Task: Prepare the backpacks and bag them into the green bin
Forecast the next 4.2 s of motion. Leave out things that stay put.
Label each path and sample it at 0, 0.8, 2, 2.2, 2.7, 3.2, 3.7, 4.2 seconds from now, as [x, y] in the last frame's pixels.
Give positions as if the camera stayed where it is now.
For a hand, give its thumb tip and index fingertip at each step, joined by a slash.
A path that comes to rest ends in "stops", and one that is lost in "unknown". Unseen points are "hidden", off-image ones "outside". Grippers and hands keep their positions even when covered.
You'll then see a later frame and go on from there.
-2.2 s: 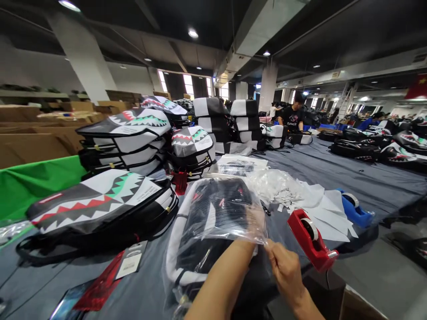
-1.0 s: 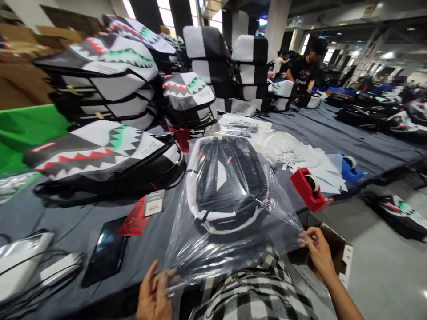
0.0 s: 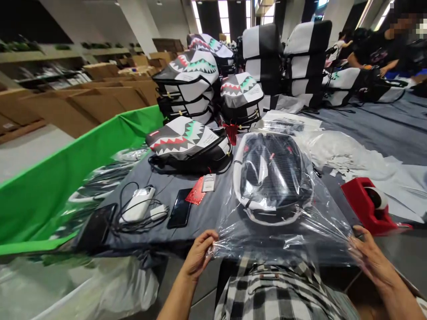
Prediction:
clear plastic bag: [277, 194] [273, 184] [273, 186] [275, 186] [273, 186] [273, 188] [274, 186] [272, 184]
left hand: [215, 237]/[214, 235] [214, 217]/[217, 221] [271, 208]/[267, 212] [272, 209]/[267, 214] [271, 208]/[266, 211] [276, 210]/[266, 210] [276, 209]/[265, 210] [272, 208]/[266, 207]

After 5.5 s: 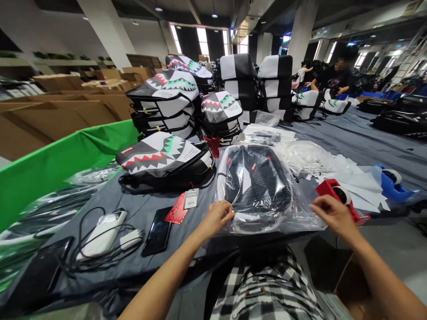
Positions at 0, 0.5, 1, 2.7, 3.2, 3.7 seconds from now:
black and white backpack: [255, 185] [255, 185] [255, 185] [265, 189] [246, 165] outside
clear plastic bag: [260, 191] [262, 190] [261, 189] [267, 194] [248, 162] outside
right hand: [311, 206]/[314, 206] [357, 209]/[360, 215] [360, 219]/[368, 233] [303, 209]/[309, 196] unknown

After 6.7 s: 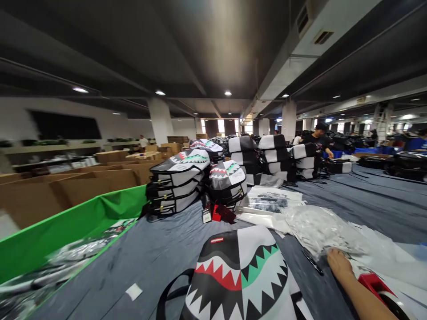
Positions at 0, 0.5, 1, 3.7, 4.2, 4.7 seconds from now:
white paper sheet: hidden hidden hidden [391, 258] outside outside

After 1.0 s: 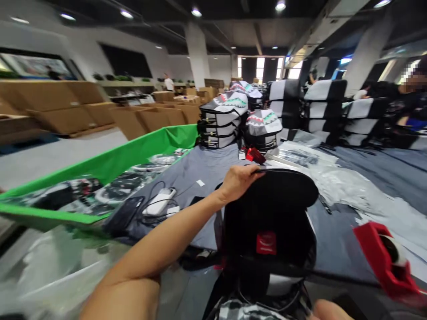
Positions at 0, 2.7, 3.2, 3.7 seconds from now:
white paper sheet: hidden [409, 227] outside [353, 238]
right hand: [287, 310]/[275, 304] [422, 237]/[420, 237] outside [332, 250]/[325, 249]

